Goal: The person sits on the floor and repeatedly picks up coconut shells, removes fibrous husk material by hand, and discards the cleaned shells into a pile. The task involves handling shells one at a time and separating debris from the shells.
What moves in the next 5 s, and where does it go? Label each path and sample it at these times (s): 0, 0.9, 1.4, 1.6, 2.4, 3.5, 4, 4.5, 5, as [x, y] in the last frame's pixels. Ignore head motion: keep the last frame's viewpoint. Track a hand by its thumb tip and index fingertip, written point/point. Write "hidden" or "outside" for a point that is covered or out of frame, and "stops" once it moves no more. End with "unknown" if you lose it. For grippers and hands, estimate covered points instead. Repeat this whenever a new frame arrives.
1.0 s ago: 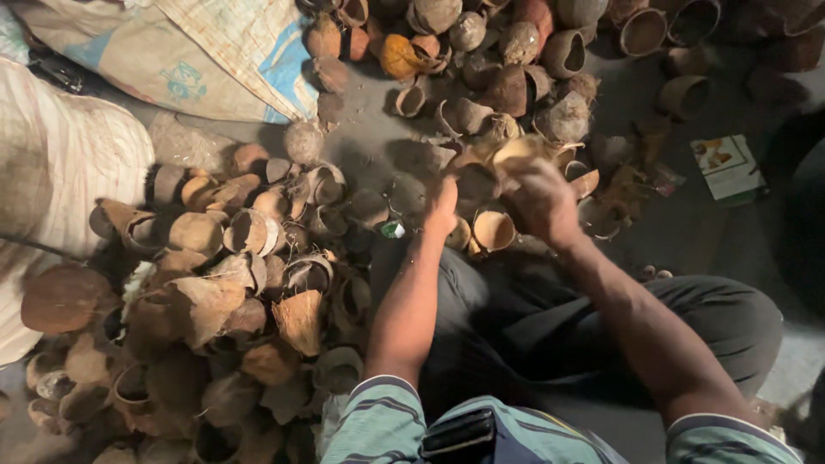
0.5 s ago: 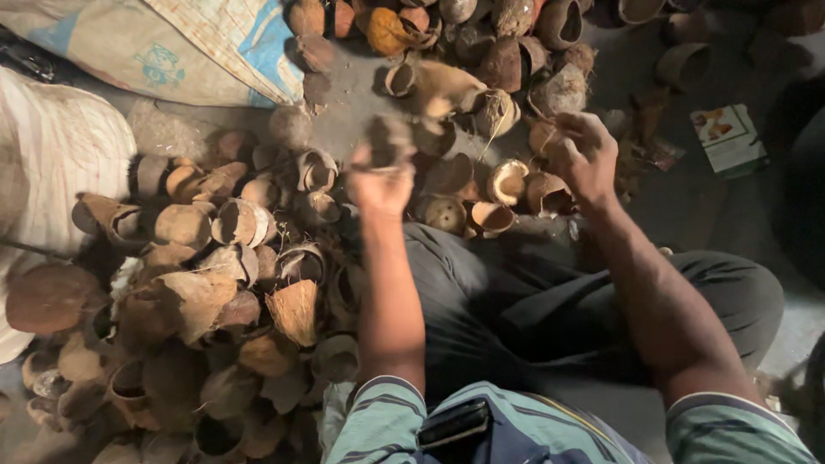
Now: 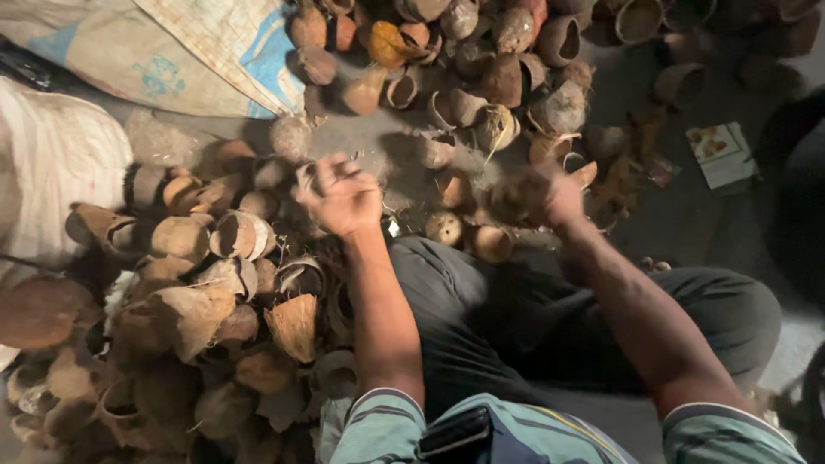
pale coconut shell with eye holes: [443, 228] [443, 228] [443, 228] [443, 228] [443, 228] [443, 228] [460, 199] [480, 165] hidden
small tan coconut shell cup: [492, 242] [492, 242] [492, 242] [492, 242] hidden [474, 228] [564, 154] [545, 161] [522, 150]
tan coconut husk piece: hidden [559, 145] [742, 55] hidden hidden hidden hidden hidden hidden
reddish-brown coconut shell piece: [452, 191] [478, 164] [477, 159] [488, 159] [470, 149] [171, 258] [158, 268] [158, 268] hidden
left hand: [304, 186]/[328, 155] [471, 168]/[459, 165] [472, 167]/[462, 164] [483, 169]/[470, 163] [463, 166]/[454, 163] [206, 276]/[205, 273] [485, 210]/[469, 175] [444, 163]/[468, 137] [435, 162]/[442, 167]
right hand: [533, 183]/[531, 170] [574, 157]/[573, 144] [732, 108]/[723, 98] [636, 156]/[635, 157] [476, 216]/[467, 182] [478, 238]/[469, 210] [569, 166]/[572, 153] [553, 154]/[546, 145] [515, 144]/[493, 136]

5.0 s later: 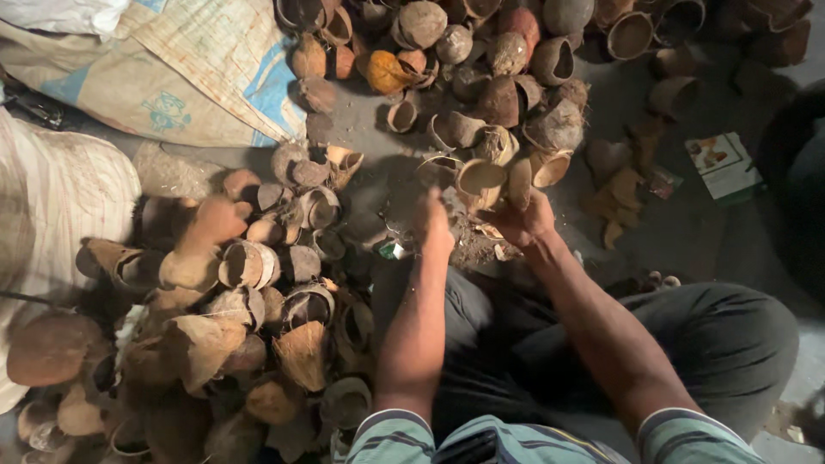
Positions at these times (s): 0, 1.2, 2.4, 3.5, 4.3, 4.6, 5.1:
orange-tan coconut shell half: [550, 168] [550, 168] [550, 168] [493, 185] [467, 204] [272, 268] hidden
grey-brown coconut shell cup: [438, 171] [439, 192] [449, 203] [462, 206] [455, 224] [271, 214] hidden
left hand: [435, 193]/[442, 197] [410, 177]/[424, 169] [423, 186]/[435, 179] [441, 178]/[464, 174] [439, 181]/[454, 176] [279, 254]/[298, 202] [487, 197]/[482, 196]
right hand: [512, 177]/[490, 169] [567, 317]/[564, 314] [566, 281]/[559, 271] [493, 248]/[486, 223] [490, 271]/[472, 240] [593, 176]/[603, 159] [609, 182]/[622, 169]

